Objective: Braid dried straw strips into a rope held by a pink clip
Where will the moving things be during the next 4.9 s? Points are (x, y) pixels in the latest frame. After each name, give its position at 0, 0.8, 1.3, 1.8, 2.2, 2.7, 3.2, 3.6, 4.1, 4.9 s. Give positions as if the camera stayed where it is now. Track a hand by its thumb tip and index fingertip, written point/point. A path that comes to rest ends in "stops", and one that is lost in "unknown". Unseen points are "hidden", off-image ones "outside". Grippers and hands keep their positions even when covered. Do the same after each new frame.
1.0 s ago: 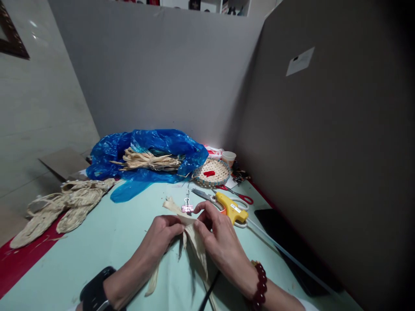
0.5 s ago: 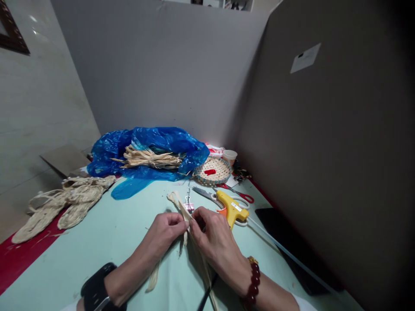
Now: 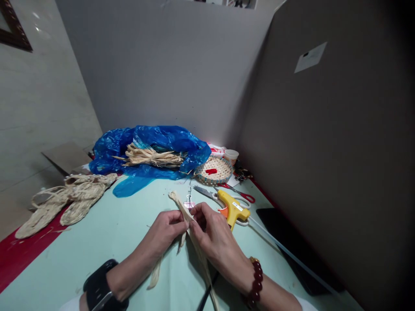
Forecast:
braided straw rope with loose strands: (187, 225) (186, 227) (188, 228) (185, 233) (186, 231) (186, 230) (186, 225) stops
single dried straw strip: hidden hidden hidden (188, 217) (316, 190) (275, 206) stops
left hand: (192, 225)/(192, 229) (194, 226)/(195, 228) (191, 226)/(192, 230) (192, 229)/(189, 229) (191, 227)/(185, 232) (194, 223)/(181, 230) (193, 220)/(187, 209) (194, 222)/(186, 221) (194, 221)/(190, 221) (191, 220)/(189, 222)
right hand: (193, 221)/(191, 219) (194, 224)/(190, 217) (197, 224)/(196, 222) (202, 223)/(206, 218) (332, 202)/(323, 199) (192, 247)/(189, 251) (243, 175)/(240, 183) (200, 229)/(200, 235) (202, 244)/(203, 246) (199, 260)/(190, 250)

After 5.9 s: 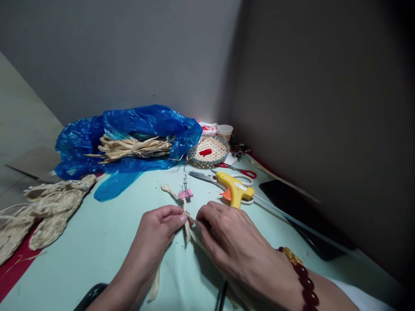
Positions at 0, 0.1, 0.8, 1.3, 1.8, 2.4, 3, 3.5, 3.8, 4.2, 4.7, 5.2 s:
braided straw rope with loose strands: (186, 219) (186, 220) (182, 221) (179, 222) (177, 222) (181, 221) (184, 219) (185, 221) stops
left hand: (194, 215)/(189, 215) (192, 214)/(189, 215) (188, 214)/(187, 214) (187, 216)/(184, 217) (185, 215)/(184, 215) (186, 215)/(186, 220) (184, 218)/(185, 227) (186, 222)/(187, 226) (171, 238)/(187, 228) (171, 255)/(188, 231) (182, 259)/(195, 244) (188, 213)/(183, 224)
right hand: (200, 224)/(204, 236) (196, 228)/(199, 240) (183, 262)/(180, 262) (184, 236)/(182, 235) (177, 216)/(181, 223) (188, 218)/(185, 222) (191, 214)/(192, 223) (191, 218)/(191, 225) (192, 218)/(188, 228) (191, 218)/(187, 228) (191, 219)/(189, 227) (191, 215)/(190, 223)

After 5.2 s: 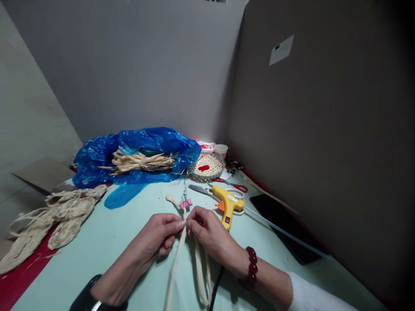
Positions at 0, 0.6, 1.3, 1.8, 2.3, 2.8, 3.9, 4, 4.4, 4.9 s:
left hand: (188, 218)/(183, 229) (190, 222)/(188, 233) (189, 225)/(185, 235) (187, 228)/(186, 237) (190, 225)/(187, 235) (190, 226)/(187, 234) (192, 241)/(192, 250) (180, 221)/(181, 233) (193, 224)/(192, 229) (184, 224)/(183, 239)
right hand: (189, 221)/(189, 228) (193, 222)/(191, 228) (200, 239)/(195, 236) (192, 233)/(192, 239) (189, 229)/(188, 235) (188, 224)/(185, 236) (185, 227)/(186, 240) (186, 227)/(186, 240) (187, 227)/(184, 240) (191, 231)/(188, 243)

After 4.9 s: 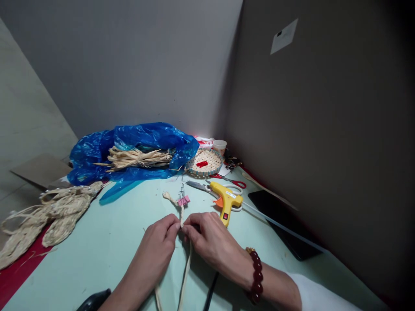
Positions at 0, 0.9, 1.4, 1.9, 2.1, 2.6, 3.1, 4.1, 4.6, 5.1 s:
left hand: (181, 220)/(179, 235) (184, 224)/(179, 236) (182, 222)/(180, 234) (181, 225)/(181, 236) (179, 226)/(182, 239) (181, 230)/(182, 248) (187, 248)/(191, 254) (183, 230)/(176, 239) (182, 233)/(176, 243) (185, 230)/(181, 240)
right hand: (187, 227)/(185, 240) (189, 240)/(187, 240) (186, 217)/(184, 221) (182, 222)/(182, 235) (182, 224)/(180, 234) (186, 228)/(191, 240) (179, 228)/(182, 238) (189, 231)/(189, 243) (184, 248)/(182, 253) (178, 254)/(179, 256)

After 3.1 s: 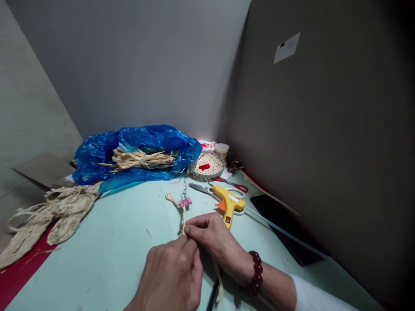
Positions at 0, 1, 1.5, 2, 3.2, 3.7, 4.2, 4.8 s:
left hand: (190, 250)/(194, 256) (186, 232)/(179, 241) (185, 235)/(180, 245) (189, 232)/(184, 242) (182, 237)/(178, 251) (182, 235)/(176, 252) (190, 248)/(195, 262) (183, 229)/(176, 244)
right hand: (183, 230)/(185, 240) (192, 233)/(191, 245) (187, 250)/(185, 255) (182, 256)/(182, 258) (187, 231)/(184, 239) (185, 230)/(185, 238) (187, 234)/(186, 234) (186, 236)/(189, 233)

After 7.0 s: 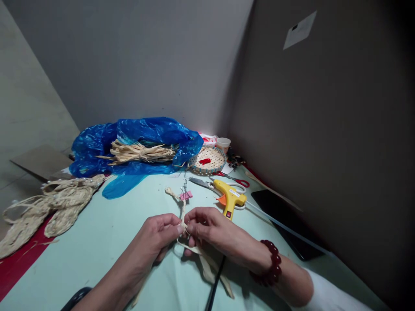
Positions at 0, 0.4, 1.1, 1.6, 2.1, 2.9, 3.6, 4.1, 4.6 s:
left hand: (189, 222)/(186, 236) (190, 227)/(183, 238) (186, 230)/(179, 243) (187, 234)/(185, 252) (182, 251)/(192, 247) (190, 224)/(187, 227) (191, 225)/(184, 233) (190, 221)/(188, 234) (189, 225)/(185, 229)
right hand: (184, 229)/(184, 231) (187, 223)/(185, 233) (189, 228)/(185, 237) (191, 226)/(192, 237) (186, 229)/(185, 235) (189, 229)/(185, 238) (193, 232)/(193, 242) (178, 269)/(181, 283) (187, 225)/(183, 233)

